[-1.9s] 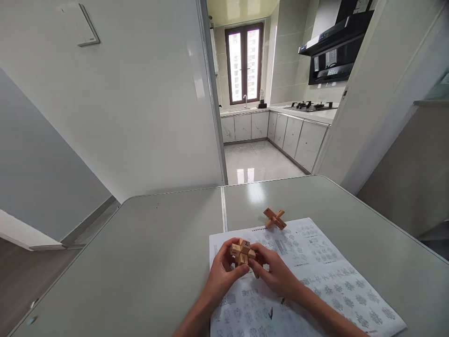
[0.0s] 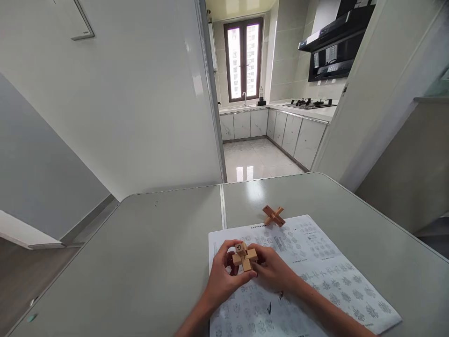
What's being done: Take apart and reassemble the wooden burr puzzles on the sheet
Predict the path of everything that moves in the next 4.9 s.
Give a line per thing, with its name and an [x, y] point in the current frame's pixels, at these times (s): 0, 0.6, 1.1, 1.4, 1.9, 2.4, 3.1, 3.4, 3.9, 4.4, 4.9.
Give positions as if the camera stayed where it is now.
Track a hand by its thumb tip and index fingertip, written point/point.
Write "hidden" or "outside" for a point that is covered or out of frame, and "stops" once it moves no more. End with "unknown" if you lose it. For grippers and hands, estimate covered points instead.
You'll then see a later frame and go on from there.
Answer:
light wooden block burr puzzle: [244, 256] [241, 252] [243, 254] [244, 255] [246, 257] [245, 255] [244, 253] [245, 254] [245, 254] [235, 244] [239, 249]
left hand: [257, 274]/[244, 247] [251, 267]/[241, 241] [253, 272]/[243, 242] [254, 274]/[243, 242] [256, 278]/[245, 243] [256, 274]/[244, 242] [252, 270]/[242, 239] [254, 273]/[243, 240] [254, 273]/[243, 240] [232, 249]/[229, 231] [242, 259]/[237, 235]
right hand: [244, 262]/[243, 264] [250, 252]/[240, 255] [251, 252]/[241, 252] [260, 245]/[239, 250] [258, 252]/[239, 252] [254, 249]/[239, 249] [251, 248]/[241, 258] [252, 248]/[240, 256] [257, 251]/[239, 247] [245, 265]/[244, 244] [245, 267]/[241, 247]

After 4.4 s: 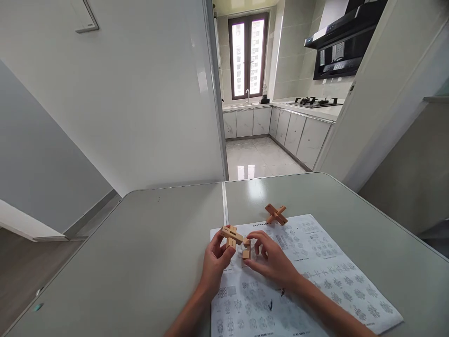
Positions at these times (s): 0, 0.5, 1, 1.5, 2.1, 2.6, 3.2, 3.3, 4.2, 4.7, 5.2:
light wooden block burr puzzle: [236, 241] [241, 245] [241, 244] [243, 243] [242, 248] [245, 249] [244, 252] [244, 252] [237, 250] [218, 238] [215, 238]
left hand: [234, 246]/[231, 228] [244, 255]/[239, 232] [244, 253]/[238, 230] [243, 248]/[233, 229] [238, 253]/[232, 232] [239, 262]/[240, 236] [249, 269]/[246, 239] [252, 268]/[246, 239] [248, 259]/[239, 240] [227, 239]/[217, 230] [237, 249]/[235, 239]
right hand: [247, 261]/[246, 241] [246, 263]/[243, 244] [251, 249]/[245, 242] [257, 241]/[251, 247] [255, 240]/[263, 250] [255, 242]/[255, 244] [251, 245]/[248, 240] [251, 245]/[247, 241] [253, 242]/[248, 240] [252, 247]/[247, 243] [251, 249]/[247, 251]

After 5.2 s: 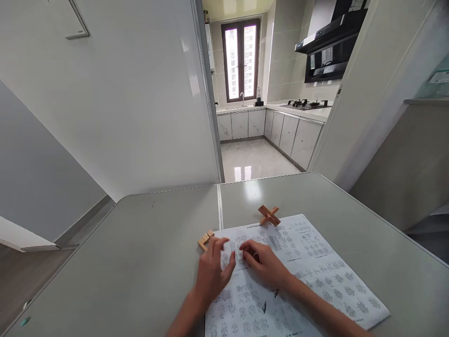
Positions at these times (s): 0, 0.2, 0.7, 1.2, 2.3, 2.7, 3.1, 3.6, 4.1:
brown wooden flat-slat cross puzzle: [269, 215] [269, 215] [269, 215] [269, 215] [269, 215] [269, 215] [269, 215] [272, 213] [247, 236]
left hand: [231, 252]/[229, 242] [244, 270]/[248, 268] [244, 270]/[246, 273] [250, 270]/[250, 265] [251, 267]/[249, 266] [251, 264]/[250, 265] [252, 266]/[256, 260] [252, 265]/[257, 262] [239, 243]/[230, 225]
right hand: [244, 252]/[241, 254] [245, 252]/[241, 258] [245, 252]/[241, 258] [247, 249]/[244, 256] [248, 248]/[246, 256] [247, 243]/[244, 249] [268, 217]/[262, 222] [267, 219]/[265, 225] [251, 247]/[255, 265]

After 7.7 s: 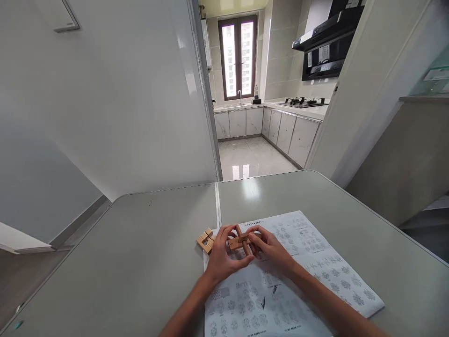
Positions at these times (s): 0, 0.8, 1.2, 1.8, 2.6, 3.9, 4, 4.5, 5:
right hand: [250, 233]/[247, 237] [248, 235]/[246, 239] [249, 236]/[246, 239] [249, 238]/[245, 239] [248, 235]/[245, 240] [252, 233]/[251, 238] [252, 234]/[251, 239] [254, 229]/[248, 235] [249, 241]/[247, 246]

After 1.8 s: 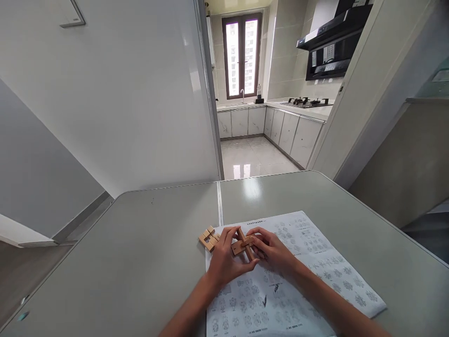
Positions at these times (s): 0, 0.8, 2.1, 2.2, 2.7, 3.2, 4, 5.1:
brown wooden flat-slat cross puzzle: [243, 244] [242, 241] [244, 241] [244, 241] [244, 241] [243, 239] [255, 241] [254, 238]
left hand: [256, 261]/[243, 229] [254, 255]/[243, 228] [254, 256]/[242, 222] [254, 257]/[243, 222] [253, 256]/[243, 223] [251, 248]/[242, 223] [246, 240]/[247, 245] [243, 236]/[243, 247]
right hand: [251, 236]/[247, 238] [250, 234]/[247, 238] [254, 232]/[253, 236] [254, 233]/[253, 238] [257, 227]/[250, 233] [251, 239]/[249, 244] [260, 225]/[261, 238] [261, 230]/[254, 232]

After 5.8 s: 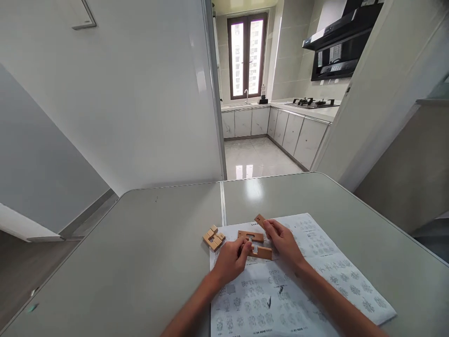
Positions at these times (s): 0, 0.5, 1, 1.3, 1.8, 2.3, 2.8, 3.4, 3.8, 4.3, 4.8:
brown wooden flat-slat cross puzzle: [256, 242] [254, 244] [252, 246] [253, 247] [255, 250] [253, 251] [240, 240] [227, 236] [230, 241] stops
left hand: [251, 242]/[250, 255] [247, 246]/[245, 255] [242, 243]/[241, 249] [240, 243]/[240, 246] [263, 269]/[260, 240] [263, 268]/[255, 239] [250, 246]/[240, 230] [248, 250]/[250, 234] [261, 266]/[267, 252] [261, 270]/[270, 273] [264, 276]/[272, 280]
right hand: [266, 222]/[264, 231] [258, 227]/[254, 229] [256, 230]/[251, 231] [254, 232]/[250, 233] [256, 231]/[250, 237] [258, 228]/[254, 228] [258, 229]/[256, 228] [259, 231]/[255, 229] stops

